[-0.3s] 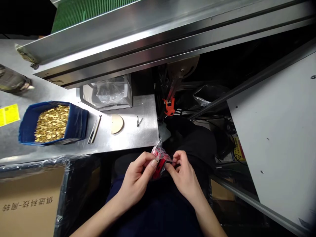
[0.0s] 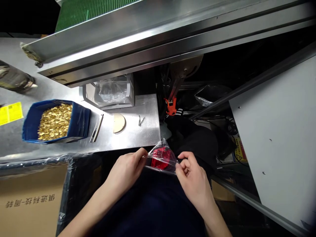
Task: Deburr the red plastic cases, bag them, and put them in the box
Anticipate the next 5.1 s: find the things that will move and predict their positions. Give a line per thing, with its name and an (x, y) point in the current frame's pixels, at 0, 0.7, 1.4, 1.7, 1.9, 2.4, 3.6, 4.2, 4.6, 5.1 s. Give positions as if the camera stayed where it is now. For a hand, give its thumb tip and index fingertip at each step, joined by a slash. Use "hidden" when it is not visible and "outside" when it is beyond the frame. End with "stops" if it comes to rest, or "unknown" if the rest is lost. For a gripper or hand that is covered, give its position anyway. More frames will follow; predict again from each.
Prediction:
red plastic case in clear bag: (162, 159) (161, 160) (159, 184) (156, 187) (162, 178) (172, 186) (161, 189) (151, 187) outside (58, 217)
left hand: (147, 158)/(148, 161) (168, 188)/(179, 185) (162, 165)/(170, 159) (154, 155)/(171, 178) (147, 162)/(163, 157) (164, 161)/(174, 154) (161, 217)/(169, 175) (154, 199)/(151, 190) outside/(8, 193) (73, 205)/(77, 200)
right hand: (176, 165)/(177, 160) (169, 165)/(165, 171) (174, 169)/(169, 168) (172, 184)/(169, 189) (170, 194)/(171, 199) (177, 184)/(177, 188) (169, 179)/(167, 180) (155, 179)/(155, 190) (149, 167)/(149, 174) (143, 171)/(145, 177)

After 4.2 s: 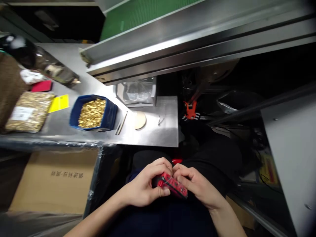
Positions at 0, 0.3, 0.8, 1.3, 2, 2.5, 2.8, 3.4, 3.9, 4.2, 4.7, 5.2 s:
red plastic case in clear bag: (172, 185) (39, 177) (87, 190) (90, 187) (77, 191) hidden hidden hidden hidden hidden hidden hidden
small brass insert: hidden hidden hidden hidden hidden hidden hidden (87, 111) (184, 171) (192, 172) (197, 178) (199, 180)
left hand: (175, 197)/(171, 188) (45, 176)/(63, 163) (98, 183)/(100, 180) (101, 177)/(99, 178) (90, 118)/(88, 118) (89, 113)/(86, 114) (91, 114)/(88, 115) (90, 112)/(90, 113) (180, 170)/(185, 174) (193, 175)/(193, 175) (201, 184)/(198, 180) (198, 181)/(201, 183)
right hand: (175, 178)/(173, 189) (168, 166)/(166, 172) (160, 168)/(161, 173) (156, 167)/(157, 175) (161, 168)/(161, 176) (172, 166)/(170, 172) (175, 163)/(172, 169) (173, 162)/(170, 168) (185, 168)/(181, 172) (193, 170)/(188, 174) (198, 176)/(194, 180) (197, 178)/(192, 181)

